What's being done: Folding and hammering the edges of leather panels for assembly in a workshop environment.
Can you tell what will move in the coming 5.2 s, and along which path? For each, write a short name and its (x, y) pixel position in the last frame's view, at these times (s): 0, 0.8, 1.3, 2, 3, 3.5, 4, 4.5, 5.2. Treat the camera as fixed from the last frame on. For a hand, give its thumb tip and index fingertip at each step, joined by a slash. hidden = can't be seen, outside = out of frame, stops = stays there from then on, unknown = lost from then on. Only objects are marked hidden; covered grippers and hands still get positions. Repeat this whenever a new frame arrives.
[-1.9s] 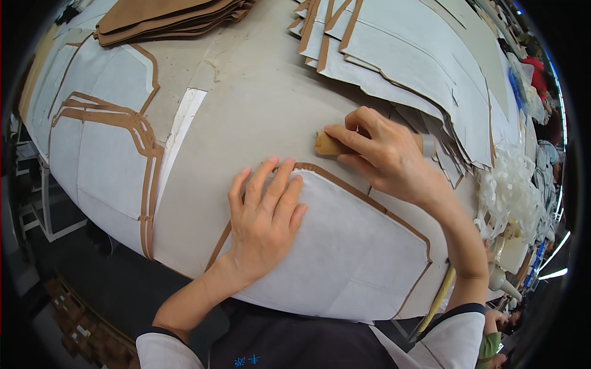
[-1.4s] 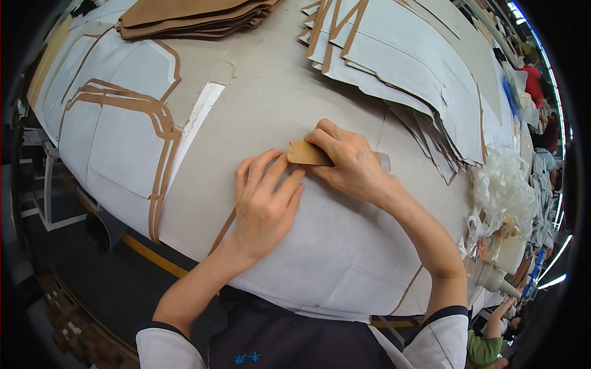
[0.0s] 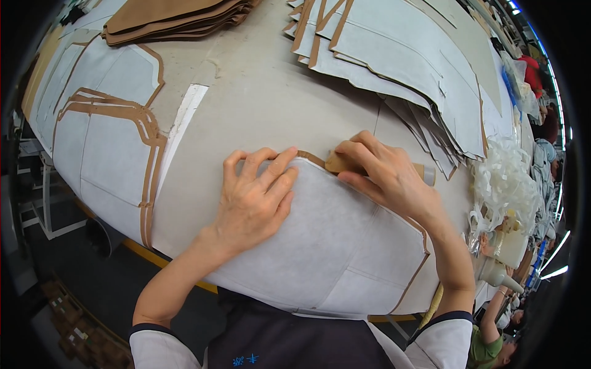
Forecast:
flat wooden folding tool: (380, 170) (375, 149) (359, 119) (321, 88) (449, 186) stops
yellow-handled hammer: (432, 304) (432, 304) (432, 304) (432, 304) (450, 274) (447, 280) (448, 278) (451, 275) (356, 206)
left hand: (284, 195)/(292, 172) (285, 196)/(295, 173) (284, 193)/(294, 173) (283, 192)/(292, 178) (282, 181)/(293, 162) (282, 183)/(289, 170) (282, 185)/(292, 173) (280, 189)/(296, 172) (275, 195)/(286, 173)
right hand: (344, 178)/(343, 149) (348, 174)/(333, 157) (332, 161)/(312, 144) (315, 154)/(301, 151) (449, 258)/(460, 250) (446, 267)/(455, 260) unknown

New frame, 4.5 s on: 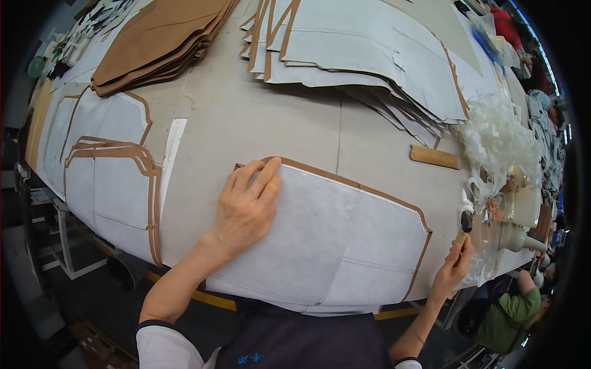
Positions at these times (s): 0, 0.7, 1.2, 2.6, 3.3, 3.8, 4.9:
brown leather panel with white lining: (334, 242) (321, 248) (317, 247) (327, 249) (337, 249) stops
yellow-handled hammer: (459, 249) (308, 191) (297, 192) (340, 189) (425, 210) (414, 222) (404, 217)
left hand: (267, 196)/(276, 177) (264, 201)/(267, 179) (266, 203)/(270, 181) (265, 201)/(272, 179) (291, 208)/(300, 191) (336, 217)/(352, 197) (337, 220)/(353, 201)
right hand: (454, 245)/(461, 236) (304, 175)/(296, 136) (297, 172)/(291, 134) (316, 172)/(307, 129) (384, 187)/(389, 153) (378, 207)/(388, 171) (380, 216)/(375, 176)

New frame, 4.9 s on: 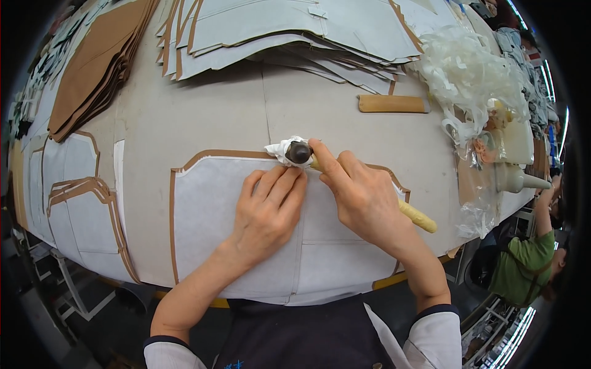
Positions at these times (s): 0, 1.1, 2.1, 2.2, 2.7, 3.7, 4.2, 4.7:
yellow-handled hammer: (356, 183) (435, 206) (420, 204) (417, 208) (424, 208) (429, 182) (436, 187) (436, 187)
left hand: (293, 199)/(302, 174) (303, 192)/(315, 173) (363, 205)/(379, 183) (363, 206)/(380, 184) (359, 206)/(374, 185) (287, 189)/(294, 167) (288, 189)/(299, 162) (287, 195)/(299, 165)
right hand: (340, 184)/(316, 140) (422, 196)/(439, 166) (394, 190)/(405, 157) (393, 190)/(403, 157) (400, 193)/(410, 161) (410, 164)/(412, 137) (362, 193)/(351, 164) (337, 195)/(325, 163)

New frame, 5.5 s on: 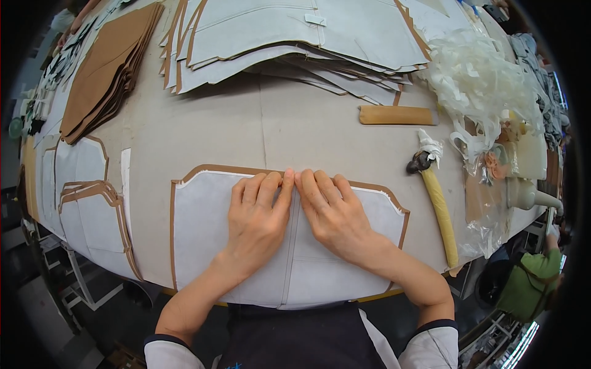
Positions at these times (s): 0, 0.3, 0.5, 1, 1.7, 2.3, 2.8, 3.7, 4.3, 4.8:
brown leather panel with white lining: (292, 247) (293, 250) (289, 256) (68, 93) (248, 223) (240, 219) (266, 177) (251, 200) (244, 200) (85, 139)
left hand: (281, 199)/(291, 171) (235, 184)/(232, 151) (227, 192)/(226, 171) unknown
right hand: (313, 205)/(300, 176) (381, 211)/(383, 184) (365, 199)/(369, 166) unknown

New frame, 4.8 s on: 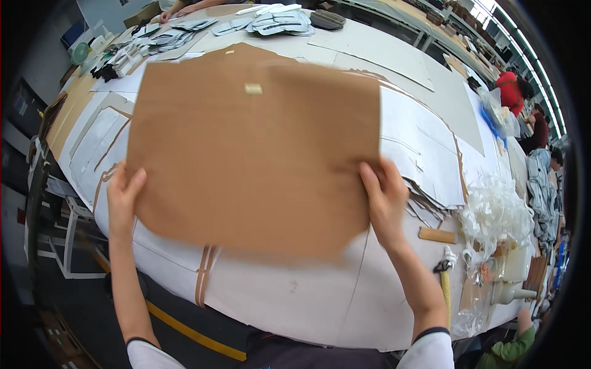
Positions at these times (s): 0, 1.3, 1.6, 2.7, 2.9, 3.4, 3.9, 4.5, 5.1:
brown leather panel with white lining: (253, 161) (230, 87) stops
brown leather panel with white lining: (411, 138) (405, 133) (398, 132) (415, 139) (367, 252) (319, 254) (336, 284) (337, 288) (344, 298)
left hand: (143, 171)/(141, 153) (234, 132)/(237, 117) (324, 143)/(323, 136) (336, 96)/(328, 74) (242, 269)/(244, 248) (225, 265)/(224, 251) (244, 270)/(243, 244) (360, 233)/(359, 224) (360, 237)/(368, 233)
right hand: (364, 167)/(363, 154) (395, 176)/(402, 163) (383, 166)/(389, 161) (493, 222)/(501, 208) (422, 322)/(424, 314) (411, 330)/(415, 320) (407, 344)/(412, 334) (375, 234)/(372, 227) (375, 240)/(375, 238)

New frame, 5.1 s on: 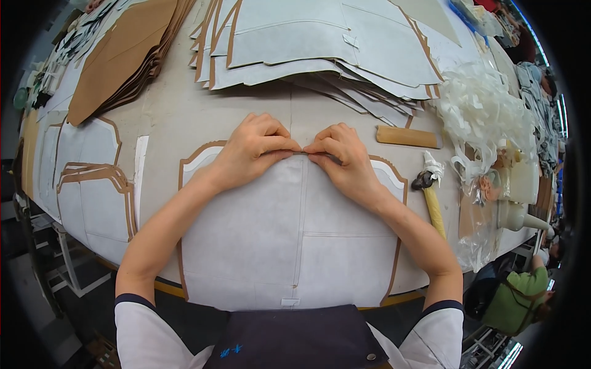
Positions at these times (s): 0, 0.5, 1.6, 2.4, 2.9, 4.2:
brown leather panel with white lining: (302, 235) (300, 229) (300, 222) (301, 227) (301, 230) (299, 232)
left hand: (288, 157)/(297, 149) (275, 166)/(293, 154) (274, 173)/(295, 157) (288, 175)/(301, 153) (287, 176)/(308, 153) (304, 180)/(330, 163)
right hand: (312, 156)/(310, 153) (325, 177)/(311, 157) (322, 179)/(317, 165) (320, 175)/(313, 155) (353, 177)/(348, 158) (367, 160)/(370, 152)

